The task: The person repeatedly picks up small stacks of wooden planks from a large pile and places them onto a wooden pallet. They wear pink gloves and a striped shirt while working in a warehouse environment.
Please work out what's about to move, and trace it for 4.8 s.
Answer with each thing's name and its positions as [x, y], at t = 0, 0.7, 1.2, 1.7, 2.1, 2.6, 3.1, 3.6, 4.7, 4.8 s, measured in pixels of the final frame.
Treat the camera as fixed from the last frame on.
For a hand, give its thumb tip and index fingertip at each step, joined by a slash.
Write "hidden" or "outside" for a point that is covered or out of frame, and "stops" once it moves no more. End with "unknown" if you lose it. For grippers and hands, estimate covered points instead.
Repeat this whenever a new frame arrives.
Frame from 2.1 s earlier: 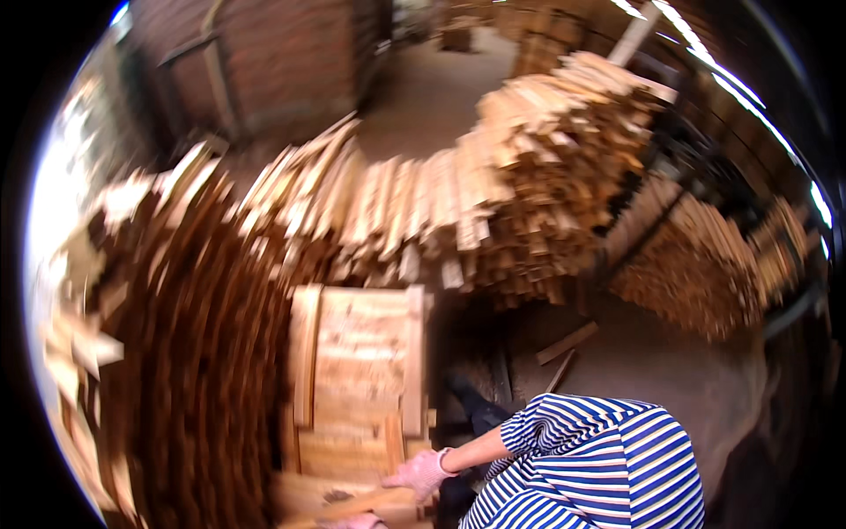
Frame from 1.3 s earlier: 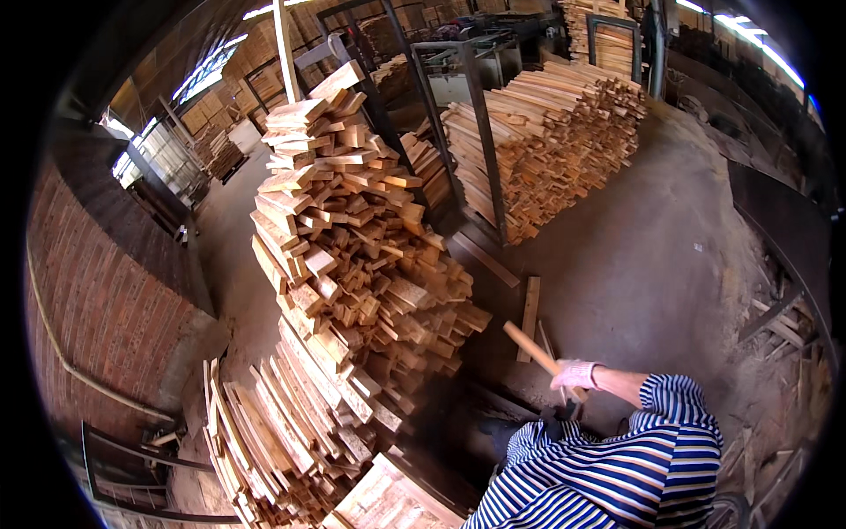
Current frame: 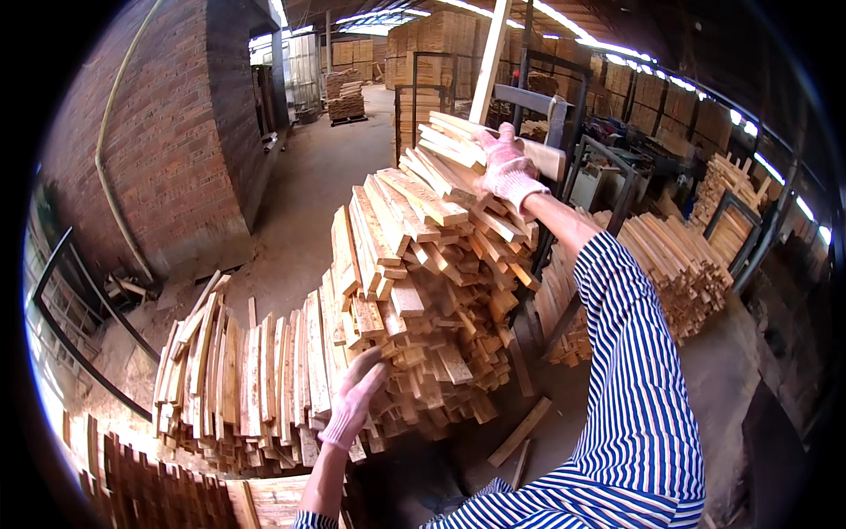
bundle of wooden planks: [473, 143] [547, 288] [333, 403] outside outside outside outside outside outside outside
left hand: [376, 367]/[378, 352] [530, 286]/[525, 283] [352, 457]/[297, 414] outside outside outside outside outside outside outside
right hand: [483, 191]/[476, 141] [548, 319]/[575, 281] [356, 461]/[347, 432] outside outside outside outside outside outside outside

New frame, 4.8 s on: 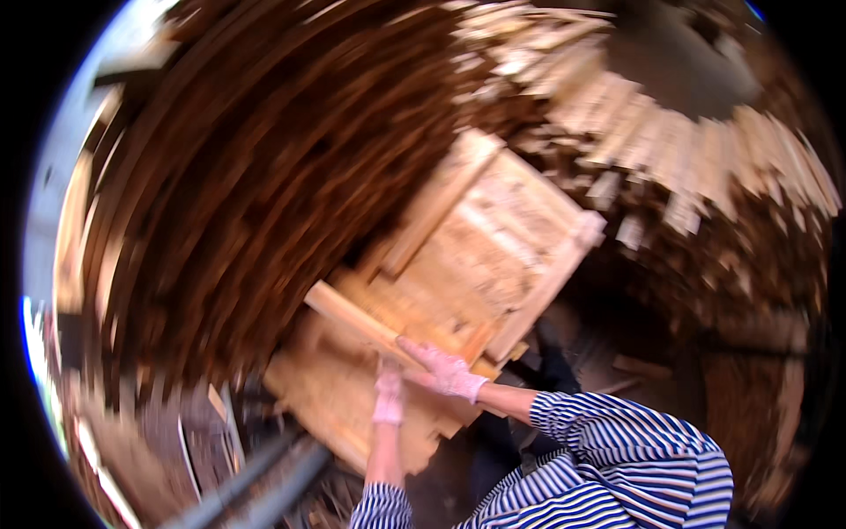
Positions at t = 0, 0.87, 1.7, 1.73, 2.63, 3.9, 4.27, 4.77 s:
bundle of wooden planks: hidden hidden hidden hidden hidden [828, 268] [778, 193] [617, 111]
left hand: [394, 354]/[379, 340] [490, 321]/[457, 279] unknown
right hand: [407, 372]/[400, 337] [699, 245]/[723, 226] unknown

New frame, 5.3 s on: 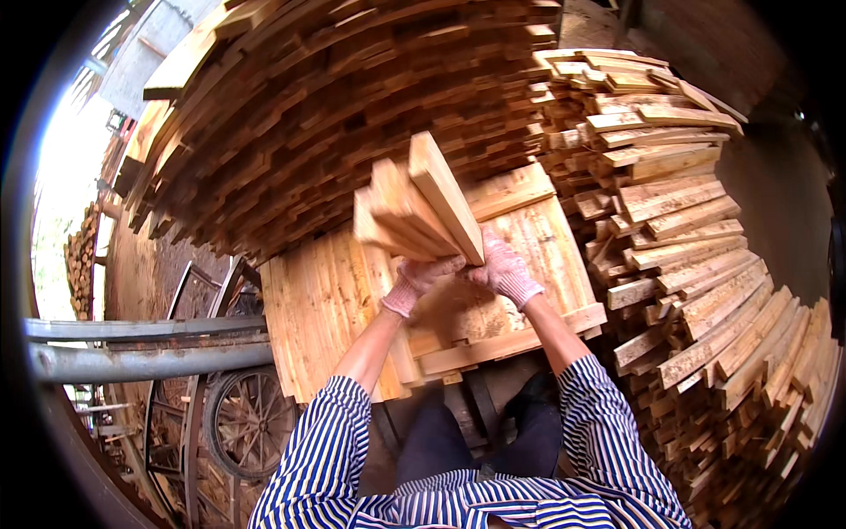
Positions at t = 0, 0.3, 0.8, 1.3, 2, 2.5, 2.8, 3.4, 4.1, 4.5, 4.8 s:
bundle of wooden planks: [426, 227] [408, 288] [357, 322] [378, 308] [419, 293] hidden hidden hidden hidden hidden hidden
left hand: [450, 265]/[454, 246] [385, 277]/[412, 275] [334, 311]/[360, 317] [350, 289]/[379, 294] [391, 332]/[368, 282] [488, 312]/[491, 261] [577, 320]/[576, 273] unknown
right hand: [458, 272]/[471, 228] [410, 316]/[445, 258] [361, 308]/[380, 269] [406, 291]/[415, 267] [414, 290]/[430, 271] [616, 370]/[662, 354] unknown

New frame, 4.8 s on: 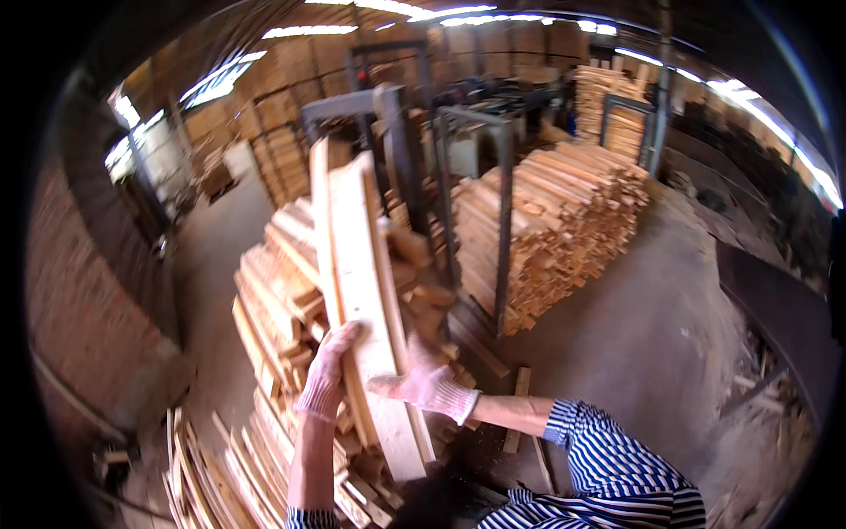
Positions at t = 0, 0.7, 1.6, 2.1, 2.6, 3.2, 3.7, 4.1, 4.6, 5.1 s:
bundle of wooden planks: [370, 317] [285, 511] hidden outside outside outside outside outside outside outside
left hand: [348, 327]/[353, 321] outside unknown
right hand: [387, 366]/[384, 331] outside unknown

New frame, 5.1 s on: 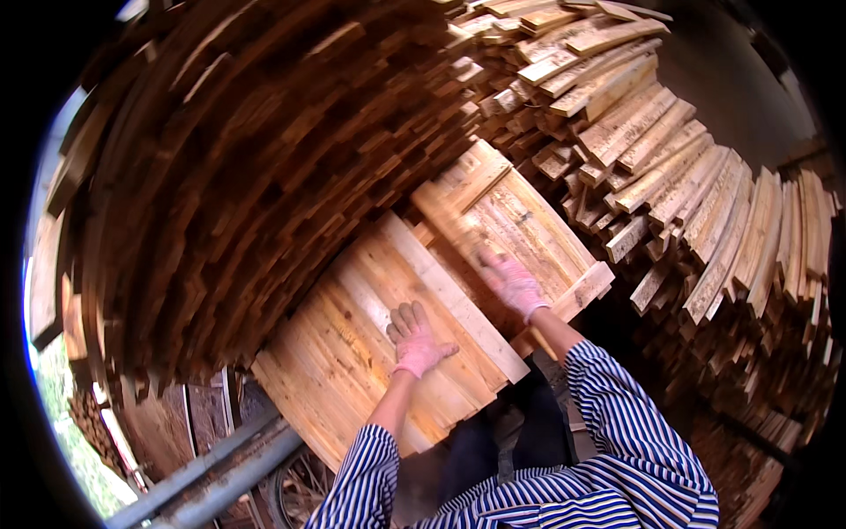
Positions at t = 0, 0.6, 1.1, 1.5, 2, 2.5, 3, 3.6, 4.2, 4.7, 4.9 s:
bundle of wooden planks: hidden hidden hidden hidden hidden [828, 310] [408, 392] [454, 351] [445, 344] [463, 316] [502, 253]
left hand: [457, 348]/[412, 301] [467, 320]/[436, 290] [692, 239]/[680, 215] unknown
right hand: [479, 278]/[479, 257] [650, 338]/[685, 307] unknown

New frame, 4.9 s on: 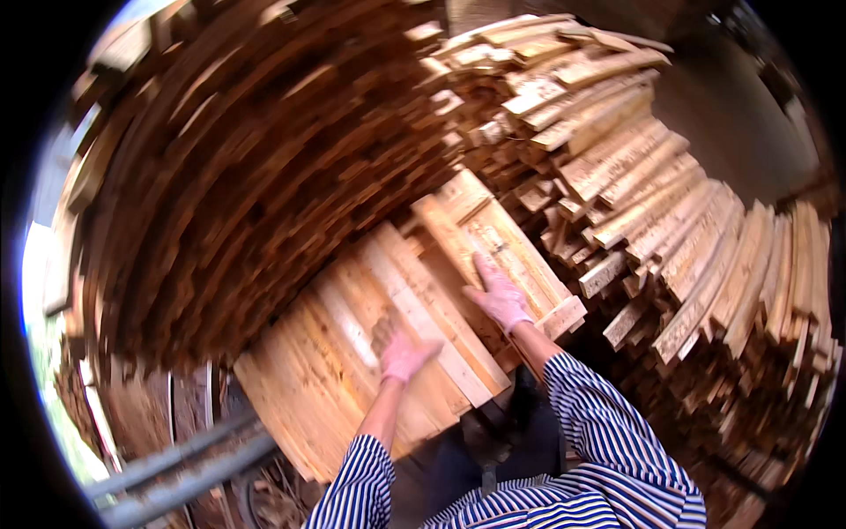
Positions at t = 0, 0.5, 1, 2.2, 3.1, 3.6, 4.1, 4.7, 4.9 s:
bundle of wooden planks: [463, 284] [486, 328] [518, 365] hidden hidden hidden hidden hidden hidden
bundle of wooden planks: hidden hidden hidden hidden hidden [817, 390] [406, 371] [444, 338] [450, 329]
left hand: [437, 345]/[381, 314] [427, 355]/[381, 319] [658, 273]/[652, 253] unknown
right hand: [454, 295]/[470, 260] [479, 323]/[502, 284] unknown

